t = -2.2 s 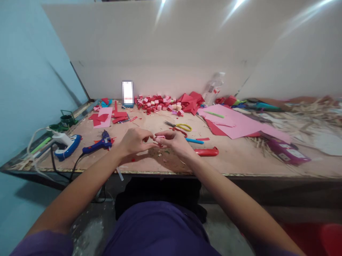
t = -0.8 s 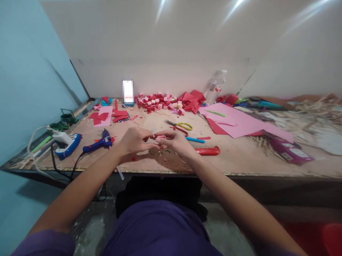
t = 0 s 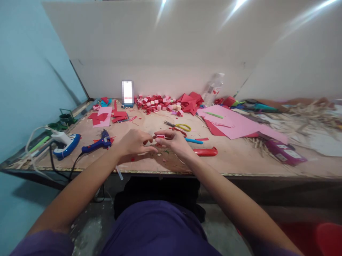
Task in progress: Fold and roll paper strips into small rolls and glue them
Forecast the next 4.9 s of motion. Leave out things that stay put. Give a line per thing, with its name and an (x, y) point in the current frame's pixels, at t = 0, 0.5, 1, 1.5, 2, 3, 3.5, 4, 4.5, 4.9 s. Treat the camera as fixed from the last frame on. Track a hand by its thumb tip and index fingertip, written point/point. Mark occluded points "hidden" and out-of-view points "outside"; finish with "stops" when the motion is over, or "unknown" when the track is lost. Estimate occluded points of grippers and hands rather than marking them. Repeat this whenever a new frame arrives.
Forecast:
small pink and red paper cube: (160, 137) (159, 138) (174, 129) (200, 118) (169, 137) (153, 135) stops
red paper strip: (120, 114) (120, 114) (120, 114) (120, 114) (120, 114) (120, 114) (121, 113) (117, 112) (148, 137) (174, 156)
right hand: (154, 140)/(154, 135) (154, 141)/(153, 135) (169, 132)/(167, 123) (194, 121)/(193, 112) (171, 140)/(162, 135) (166, 125)/(162, 125) (168, 152)/(162, 151) (169, 155)/(164, 155) (163, 162)/(159, 159) (168, 163)/(164, 156)

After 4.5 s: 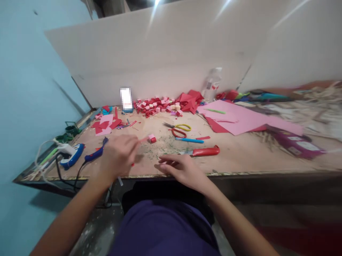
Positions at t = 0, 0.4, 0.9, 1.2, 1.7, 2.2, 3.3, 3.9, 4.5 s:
red paper strip: (140, 142) (166, 160) (162, 166) (162, 167) (162, 167) (160, 167) (162, 167) (163, 165) (160, 159)
left hand: (136, 142)/(138, 141) (161, 165)/(166, 164) (166, 171)/(164, 155) (161, 164)/(162, 164) (161, 164)/(164, 167) (160, 164)/(162, 172) (164, 167)/(165, 172) (161, 163)/(157, 174) (156, 159)/(155, 167)
right hand: (161, 165)/(158, 162) (165, 167)/(161, 159) (165, 164)/(163, 156) (165, 163)/(162, 159) (164, 163)/(163, 165) (164, 163)/(163, 168) (164, 166)/(167, 173) (166, 158)/(171, 169) (168, 160)/(168, 166)

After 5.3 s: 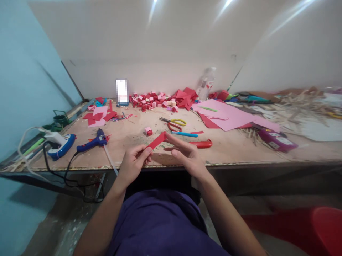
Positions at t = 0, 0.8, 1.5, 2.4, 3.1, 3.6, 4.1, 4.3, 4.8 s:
red paper strip: (157, 142) (162, 154) stops
left hand: (151, 148)/(152, 156) (155, 150)/(156, 147) (158, 154)/(163, 150) (156, 154)/(152, 142) (157, 154)/(157, 154) (154, 152)/(155, 154) (155, 152)/(151, 146) (157, 153)/(158, 154) (156, 152)/(157, 159)
right hand: (171, 151)/(166, 133) (169, 147)/(167, 146) (169, 148)/(169, 144) (163, 151)/(166, 157) (164, 150)/(165, 155) (160, 157)/(160, 155) (161, 154)/(161, 158) (161, 155)/(160, 158) (160, 157)/(160, 162)

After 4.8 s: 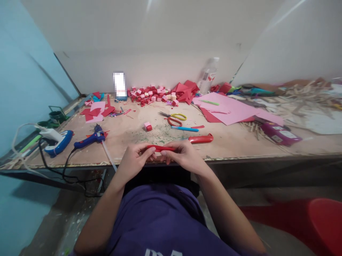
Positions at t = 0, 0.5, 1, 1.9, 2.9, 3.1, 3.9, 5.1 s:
left hand: (156, 147)/(157, 155) (157, 148)/(156, 157) (156, 148)/(155, 158) (156, 147)/(155, 157) (156, 145)/(157, 147) (156, 146)/(156, 148) (156, 147)/(156, 154) (156, 146)/(156, 155)
right hand: (159, 152)/(159, 157) (159, 153)/(159, 156) (159, 154)/(157, 155) (160, 149)/(163, 160) (162, 148)/(157, 146) (162, 146)/(161, 153) (160, 148)/(160, 157) (163, 144)/(165, 155)

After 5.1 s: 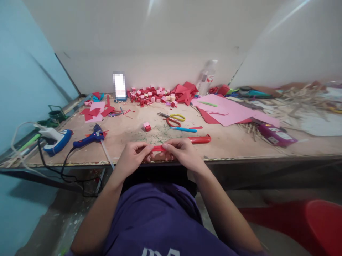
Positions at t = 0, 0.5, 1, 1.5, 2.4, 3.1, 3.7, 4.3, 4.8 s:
right hand: (161, 144)/(163, 154) (160, 145)/(161, 153) (158, 149)/(157, 154) (161, 147)/(161, 153) (161, 147)/(160, 151) (163, 146)/(160, 150) (161, 149)/(158, 150) (159, 151)/(157, 154) (158, 153)/(156, 156)

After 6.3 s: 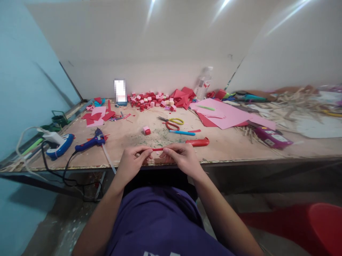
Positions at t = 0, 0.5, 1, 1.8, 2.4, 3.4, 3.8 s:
red paper strip: (157, 149) (157, 151) (157, 153) (156, 150) (156, 153) (156, 158) (155, 156)
right hand: (163, 148)/(162, 156) (161, 150)/(158, 154) (160, 153)/(157, 156) (160, 151)/(158, 154) (159, 152)/(156, 154) (158, 156)/(156, 157) (159, 158)/(153, 155)

